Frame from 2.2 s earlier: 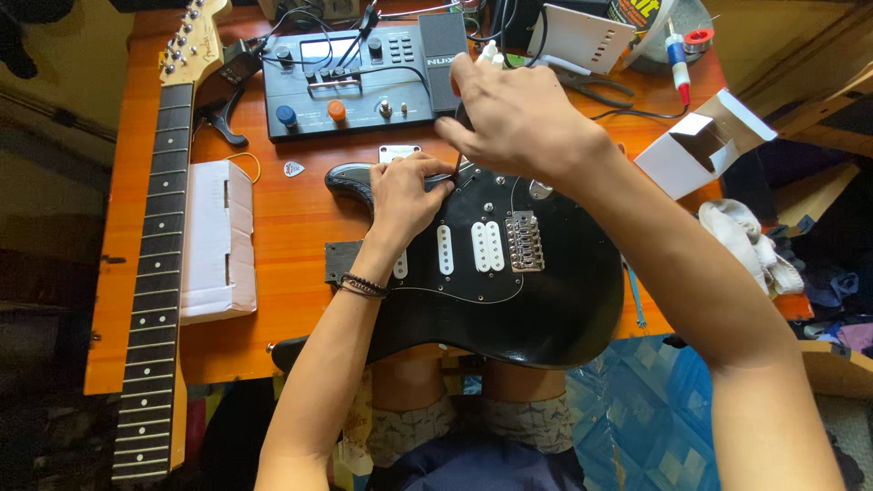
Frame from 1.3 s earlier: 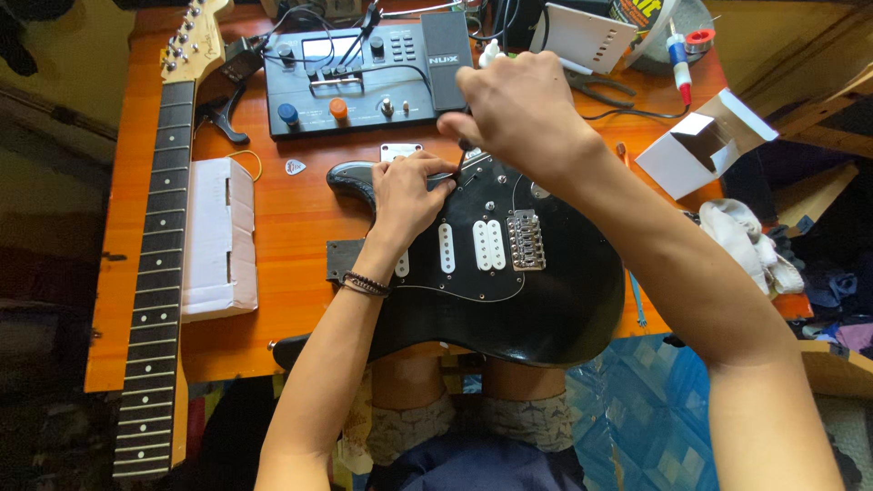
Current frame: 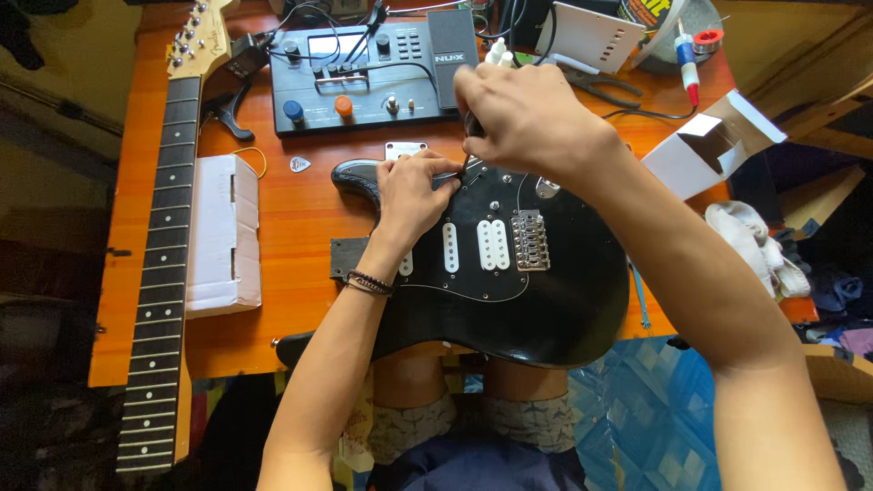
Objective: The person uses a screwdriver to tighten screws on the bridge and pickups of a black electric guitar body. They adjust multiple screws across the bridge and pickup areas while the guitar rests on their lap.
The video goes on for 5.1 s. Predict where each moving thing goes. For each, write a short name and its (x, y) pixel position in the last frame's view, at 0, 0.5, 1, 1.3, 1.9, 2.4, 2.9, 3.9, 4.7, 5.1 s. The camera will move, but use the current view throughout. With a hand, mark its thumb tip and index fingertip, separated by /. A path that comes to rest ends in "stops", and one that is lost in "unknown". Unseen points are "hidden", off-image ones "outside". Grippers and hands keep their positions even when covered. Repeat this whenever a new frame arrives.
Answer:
right hand: (469, 135)/(477, 107) (453, 138)/(487, 105) (439, 116)/(501, 116) (474, 138)/(479, 128) (441, 119)/(500, 108) (438, 118)/(499, 119) (459, 135)/(482, 98) (455, 132)/(478, 104) (439, 127)/(490, 112) (462, 137)/(488, 98)

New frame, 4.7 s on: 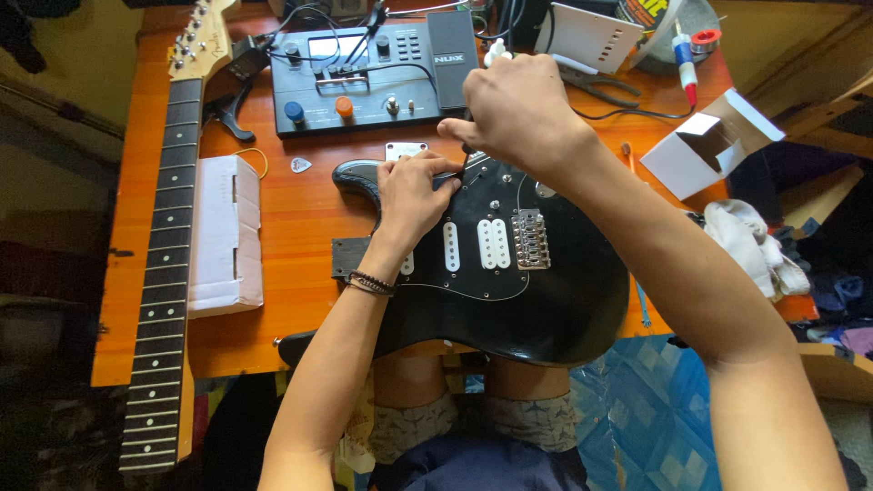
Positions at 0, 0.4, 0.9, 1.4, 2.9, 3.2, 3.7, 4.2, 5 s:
black-handled screwdriver: (471, 142) (478, 127) (475, 124) (480, 125) (484, 124) (486, 124) (532, 150) (559, 190) (624, 163)
small pickguard screw: hidden hidden hidden hidden hidden hidden (467, 141) (511, 173) (554, 138)
left hand: (458, 180)/(462, 171) (457, 179)/(463, 169) (459, 180)/(462, 170) (457, 179)/(464, 170) (399, 170)/(391, 142) (398, 170)/(392, 143) (468, 149)/(463, 127) (515, 178)/(517, 167) (560, 144)/(551, 138)
right hand: (439, 126)/(490, 111) (462, 135)/(488, 97) (446, 147)/(484, 97) (468, 141)/(487, 106) (424, 157)/(420, 150) (421, 149)/(422, 149) (473, 138)/(471, 145) (516, 176)/(507, 185) (553, 138)/(559, 145)

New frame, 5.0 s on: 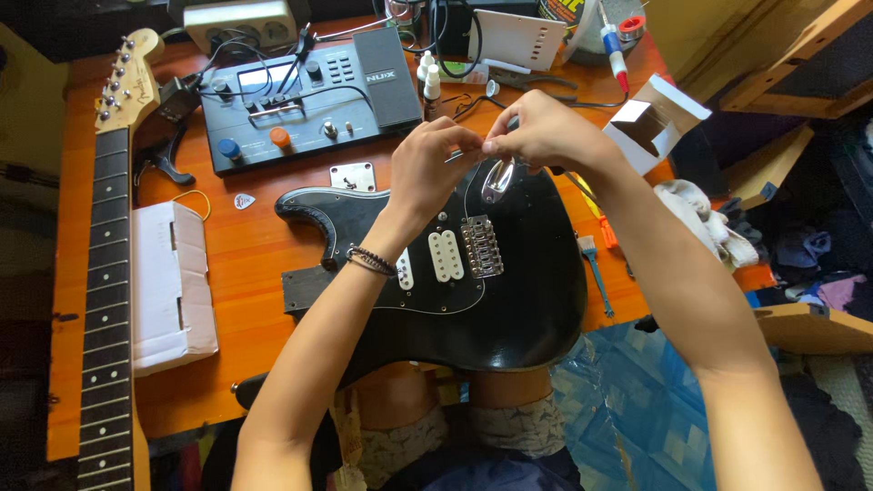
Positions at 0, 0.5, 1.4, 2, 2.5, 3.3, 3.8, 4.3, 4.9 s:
black-handled screwdriver: (552, 164) hidden hidden hidden hidden (504, 109) (498, 112) (498, 112) (490, 114)
left hand: (489, 152)/(480, 147) (465, 175)/(465, 157) (462, 173)/(464, 162) (462, 173)/(464, 159) (463, 173)/(465, 155) (466, 172)/(474, 150) stops
right hand: (481, 148)/(489, 153) (475, 153)/(479, 151) (475, 152)/(478, 149) (475, 154)/(478, 151) (479, 150)/(485, 145) (484, 97)/(499, 78) (483, 100)/(495, 80) (487, 114)/(488, 94) (463, 88)/(516, 80)

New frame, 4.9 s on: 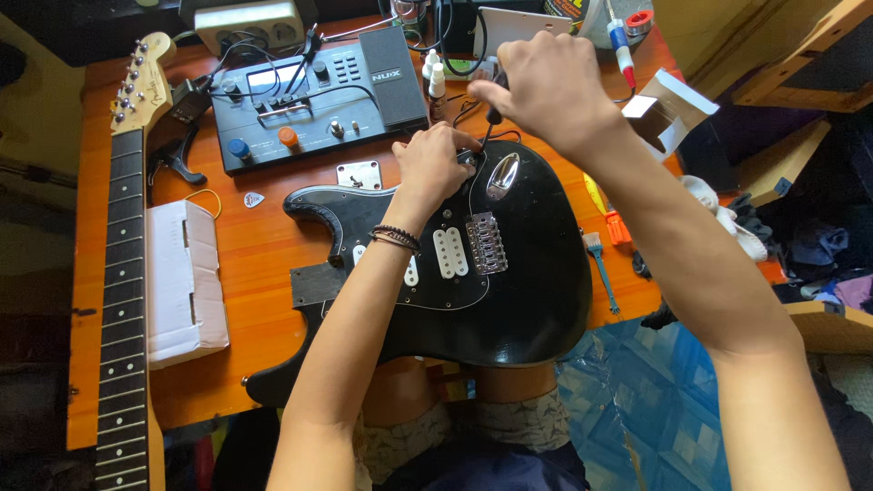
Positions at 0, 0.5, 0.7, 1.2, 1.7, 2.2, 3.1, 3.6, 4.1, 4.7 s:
left hand: (473, 171)/(479, 147) (471, 172)/(477, 147) (471, 173)/(478, 148) (471, 173)/(479, 148) (468, 172)/(479, 147) (449, 167)/(486, 145) (458, 167)/(481, 147) (469, 170)/(475, 146) stops
right hand: (467, 86)/(521, 77) (466, 79)/(521, 60) (472, 94)/(508, 66) (464, 71)/(526, 70) (460, 77)/(545, 77) (475, 68)/(541, 64) (471, 91)/(507, 61) (498, 99)/(510, 69) (480, 105)/(510, 64) (481, 92)/(515, 62)

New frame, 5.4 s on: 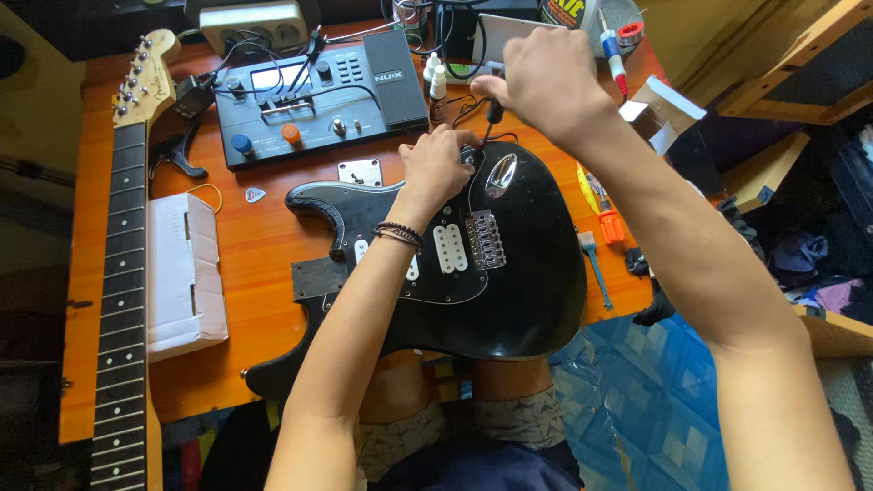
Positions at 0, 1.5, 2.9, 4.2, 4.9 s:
black-handled screwdriver: (495, 110) (496, 108) (495, 113) (492, 104) (517, 104)
right hand: (466, 83)/(530, 74) (494, 108)/(502, 73) (465, 91)/(519, 76) (481, 111)/(488, 81) (511, 107)/(522, 82)

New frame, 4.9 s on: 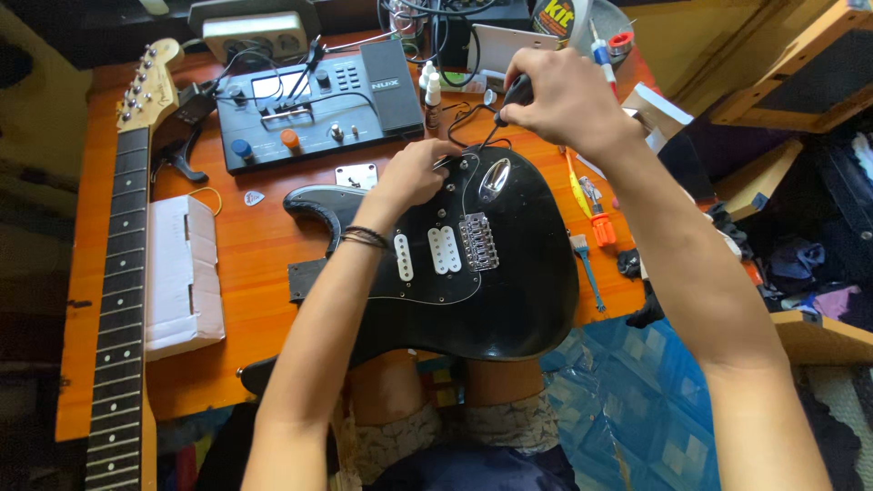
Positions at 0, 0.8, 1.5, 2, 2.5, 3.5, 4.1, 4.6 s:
black-handled screwdriver: (506, 110) (539, 113) (529, 130) (530, 133) (527, 143) (509, 136) (469, 114) (450, 116)
left hand: (443, 172)/(463, 151) (331, 176)/(338, 179) (348, 174)/(353, 168) (380, 143)/(381, 138) (435, 165)/(432, 158) (438, 172)/(445, 163) (442, 165)/(437, 155) (441, 165)/(437, 155)
right hand: (501, 112)/(511, 89) (522, 101)/(527, 93) (509, 137)/(513, 123) (509, 139)/(508, 121) (504, 147)/(505, 134) (488, 143)/(489, 125) (443, 117)/(455, 102) (427, 119)/(437, 101)

